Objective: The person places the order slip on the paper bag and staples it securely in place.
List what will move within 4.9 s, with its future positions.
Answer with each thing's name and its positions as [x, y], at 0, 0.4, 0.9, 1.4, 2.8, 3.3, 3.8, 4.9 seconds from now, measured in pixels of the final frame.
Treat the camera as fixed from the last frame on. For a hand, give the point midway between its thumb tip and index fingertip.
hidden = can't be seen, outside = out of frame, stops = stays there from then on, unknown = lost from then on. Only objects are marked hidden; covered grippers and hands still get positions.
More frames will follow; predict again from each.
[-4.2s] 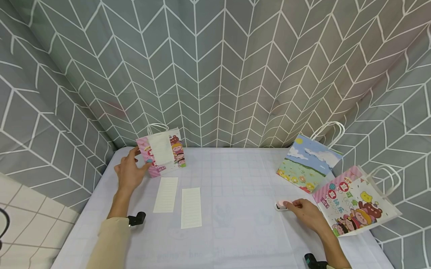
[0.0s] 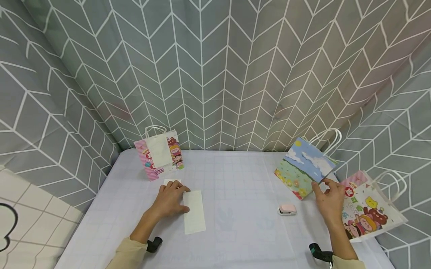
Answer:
blue landscape paper bag: [304, 168] [302, 168] [296, 171] [291, 172] [264, 175] [253, 176] [243, 177] [229, 182]
white order slip: [194, 211] [194, 215] [195, 214] [194, 213] [198, 212] [201, 211] [206, 205] [221, 184]
left hand: [187, 203] [186, 203] [185, 200] [187, 200] [193, 198] [197, 196] [204, 191] [217, 177]
right hand: [319, 183] [316, 184] [314, 182] [309, 182] [282, 181] [271, 180] [260, 181] [247, 185]

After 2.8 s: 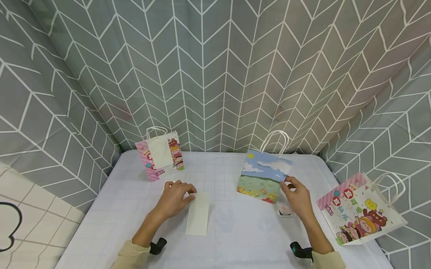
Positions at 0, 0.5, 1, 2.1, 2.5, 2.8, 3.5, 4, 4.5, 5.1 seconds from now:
blue landscape paper bag: [264, 176] [253, 177] [243, 178] [229, 184] [225, 186] [224, 188] stops
white order slip: [198, 213] [201, 212] [206, 205] [222, 184] stops
left hand: [193, 199] [198, 196] [204, 191] [217, 178] [216, 175] [216, 174] [215, 171] stops
right hand: [282, 182] [271, 182] [260, 182] [247, 186] [243, 188] [242, 190] stops

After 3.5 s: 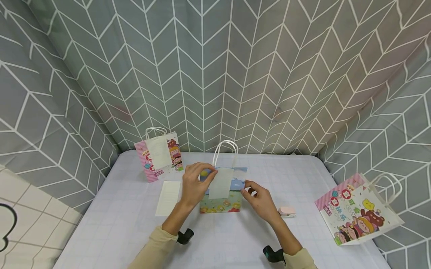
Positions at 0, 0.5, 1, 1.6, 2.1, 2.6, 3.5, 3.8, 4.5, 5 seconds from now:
right hand: [240, 191] [240, 192] [240, 192] [240, 192] [240, 192] [242, 193] [278, 198] [286, 206] stops

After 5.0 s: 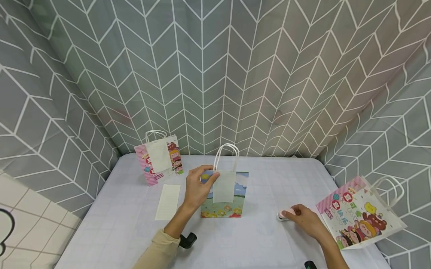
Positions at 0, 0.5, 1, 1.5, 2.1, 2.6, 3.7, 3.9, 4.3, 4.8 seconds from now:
small pink stapler: [286, 214] [285, 212] [283, 211] [281, 209] [276, 195] [272, 178] [244, 155] [240, 153] [234, 157] [228, 165]
right hand: [287, 212] [283, 211] [280, 210] [277, 207] [273, 192] [270, 175] [241, 153] [236, 151] [230, 155] [223, 164]

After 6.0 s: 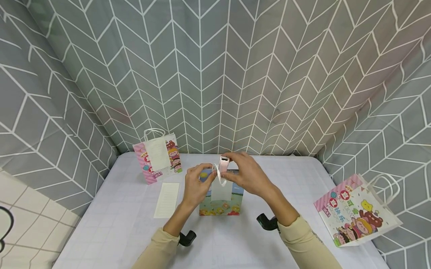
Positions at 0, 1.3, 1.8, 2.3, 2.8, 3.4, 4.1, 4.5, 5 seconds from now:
left hand: [214, 171] [217, 174] [220, 174] [221, 174] stops
right hand: [219, 166] [220, 169] [219, 170] [221, 176] stops

